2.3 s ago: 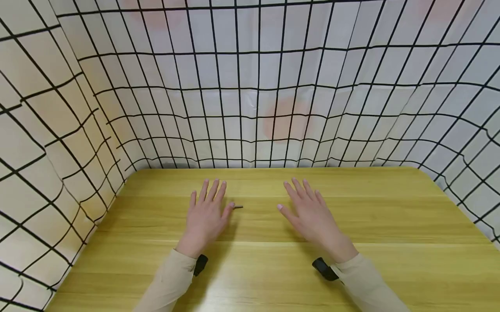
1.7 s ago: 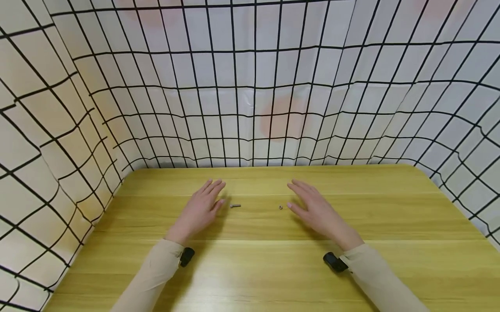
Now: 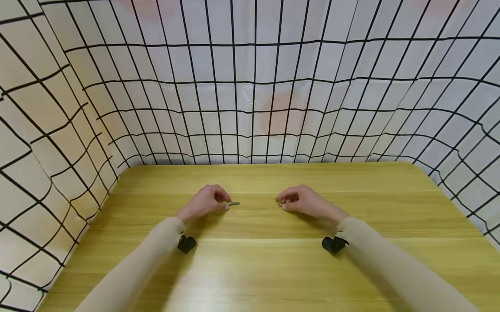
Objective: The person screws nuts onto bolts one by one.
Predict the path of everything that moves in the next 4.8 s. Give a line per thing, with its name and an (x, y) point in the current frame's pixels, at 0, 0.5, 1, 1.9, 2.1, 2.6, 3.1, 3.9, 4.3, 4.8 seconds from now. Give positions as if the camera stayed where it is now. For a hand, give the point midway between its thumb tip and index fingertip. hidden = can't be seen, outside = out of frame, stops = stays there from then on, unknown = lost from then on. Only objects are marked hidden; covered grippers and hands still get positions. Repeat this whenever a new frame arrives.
small metal bolt: (234, 204) (234, 203) (235, 204) (235, 202) (235, 200) (233, 197) (232, 188) (231, 179) stops
small metal nut: (280, 205) (279, 204) (278, 204) (278, 204) (278, 204) (278, 204) (279, 204) (279, 203) (277, 196) (275, 186)
left hand: (240, 203) (241, 203) (241, 203) (241, 202) (241, 200) (239, 197) (237, 189) (237, 179) (237, 179) (241, 178)
right hand: (288, 202) (286, 203) (286, 204) (287, 204) (286, 204) (287, 204) (287, 204) (287, 202) (286, 197) (284, 187)

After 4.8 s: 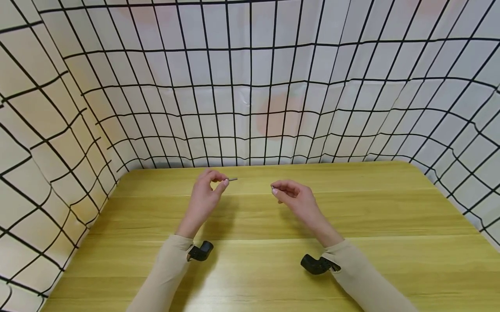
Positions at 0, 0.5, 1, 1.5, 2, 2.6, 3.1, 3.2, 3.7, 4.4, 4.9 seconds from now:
small metal bolt: (233, 179) (238, 179) (239, 178) (238, 176) (243, 178) (249, 181) (250, 183) (250, 183) stops
small metal nut: (273, 187) (271, 182) (265, 180) (264, 179) (258, 181) (256, 181) (256, 183) (257, 183) stops
left hand: (239, 180) (243, 180) (244, 179) (244, 176) (248, 179) (254, 182) (255, 184) (255, 184) (256, 186) stops
right hand: (281, 188) (280, 183) (274, 181) (273, 179) (268, 181) (266, 182) (265, 183) (265, 184) (267, 186) (271, 188) (275, 186)

